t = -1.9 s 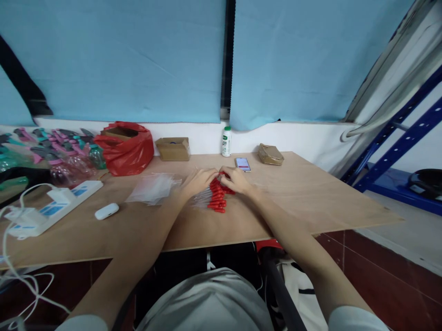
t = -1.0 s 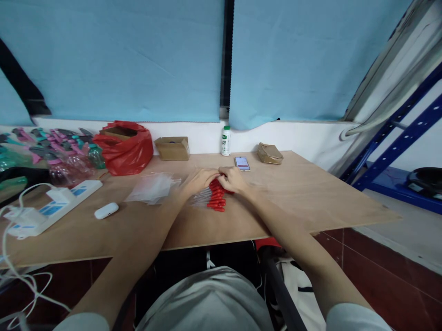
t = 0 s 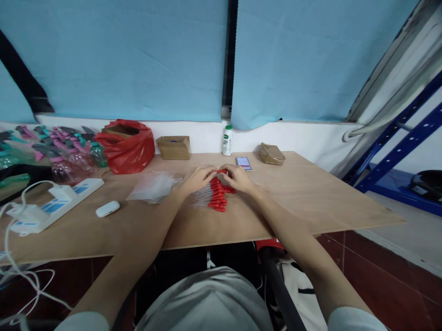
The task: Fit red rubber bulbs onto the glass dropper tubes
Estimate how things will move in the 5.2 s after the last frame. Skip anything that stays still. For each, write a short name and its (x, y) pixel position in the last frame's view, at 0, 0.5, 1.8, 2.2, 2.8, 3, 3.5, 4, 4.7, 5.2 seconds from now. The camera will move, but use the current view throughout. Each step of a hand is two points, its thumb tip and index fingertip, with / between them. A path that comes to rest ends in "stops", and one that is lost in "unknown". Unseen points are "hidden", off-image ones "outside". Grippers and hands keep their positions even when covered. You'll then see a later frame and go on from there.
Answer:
glass dropper with red bulb: (220, 172) (215, 180) hidden hidden hidden hidden hidden hidden hidden hidden
left hand: (215, 173)/(219, 173) (203, 164)/(204, 170) (204, 172)/(205, 171) (202, 174)/(206, 172) (202, 176)/(207, 176) (202, 173)/(207, 171) (199, 174)/(203, 174) (199, 174)/(202, 174) (200, 174)/(198, 169) (199, 175)/(200, 174)
right hand: (222, 174)/(220, 173) (219, 182)/(218, 182) (223, 173)/(222, 177) (224, 172)/(222, 176) (224, 172)/(222, 176) (224, 171)/(222, 176) (231, 178)/(228, 178) (230, 181)/(229, 182) stops

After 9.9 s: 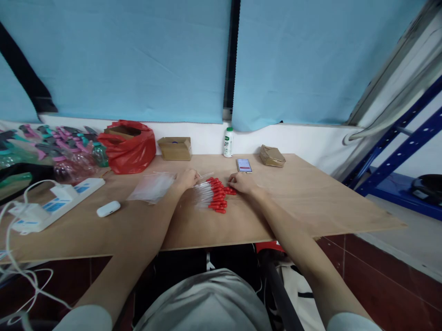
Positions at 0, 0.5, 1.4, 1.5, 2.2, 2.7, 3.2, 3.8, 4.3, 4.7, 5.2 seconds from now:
clear glass dropper tube: (206, 175) (206, 175) (208, 175) (208, 175) (208, 169) (217, 170) (221, 169) (219, 170) stops
red rubber bulb: hidden hidden (232, 180) (232, 180) (239, 170) (231, 170) (228, 168) (226, 170) stops
left hand: (198, 180)/(199, 180) (197, 179)/(199, 180) (205, 178)/(206, 179) (204, 178)/(206, 179) (202, 166)/(205, 169) (210, 167)/(213, 170) (221, 172)/(223, 173) (219, 170)/(222, 173) (220, 173)/(224, 173) (220, 174)/(223, 175) (220, 171)/(220, 171)
right hand: (230, 184)/(230, 184) (230, 184)/(229, 184) (231, 183)/(230, 183) (231, 184)/(230, 184) (235, 173)/(234, 171) (226, 172)/(232, 169) (225, 170)/(229, 169) (224, 172)/(224, 171) stops

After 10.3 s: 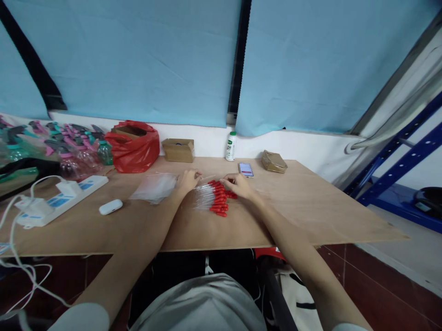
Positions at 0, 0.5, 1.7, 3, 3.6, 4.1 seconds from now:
clear glass dropper tube: (205, 177) (207, 177) (198, 172) (209, 170) (218, 172) (219, 173)
red rubber bulb: hidden hidden (238, 186) (238, 182) (227, 174) (227, 173)
left hand: (201, 177)/(202, 176) (202, 181)/(201, 180) (191, 157)/(192, 161) (213, 168)/(215, 169) (221, 173)/(222, 174) (222, 174)/(222, 175)
right hand: (221, 180)/(223, 186) (230, 171)/(229, 178) (238, 174)/(237, 177) (237, 185)/(237, 186) (229, 176)/(226, 174) (226, 177)/(225, 174)

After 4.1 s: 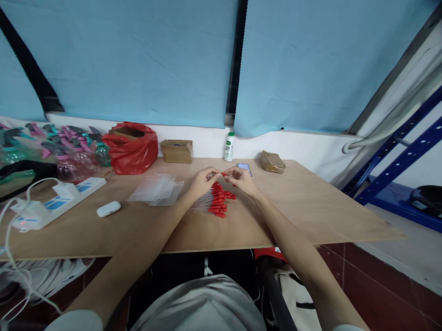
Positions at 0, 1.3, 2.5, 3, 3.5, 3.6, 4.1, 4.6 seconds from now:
left hand: (220, 175)/(221, 176) (221, 176)/(221, 178) (221, 178)/(220, 178) (219, 180)/(221, 172) (220, 176)/(221, 176) (219, 175)/(219, 175) (200, 157)/(213, 168) (198, 158)/(205, 173)

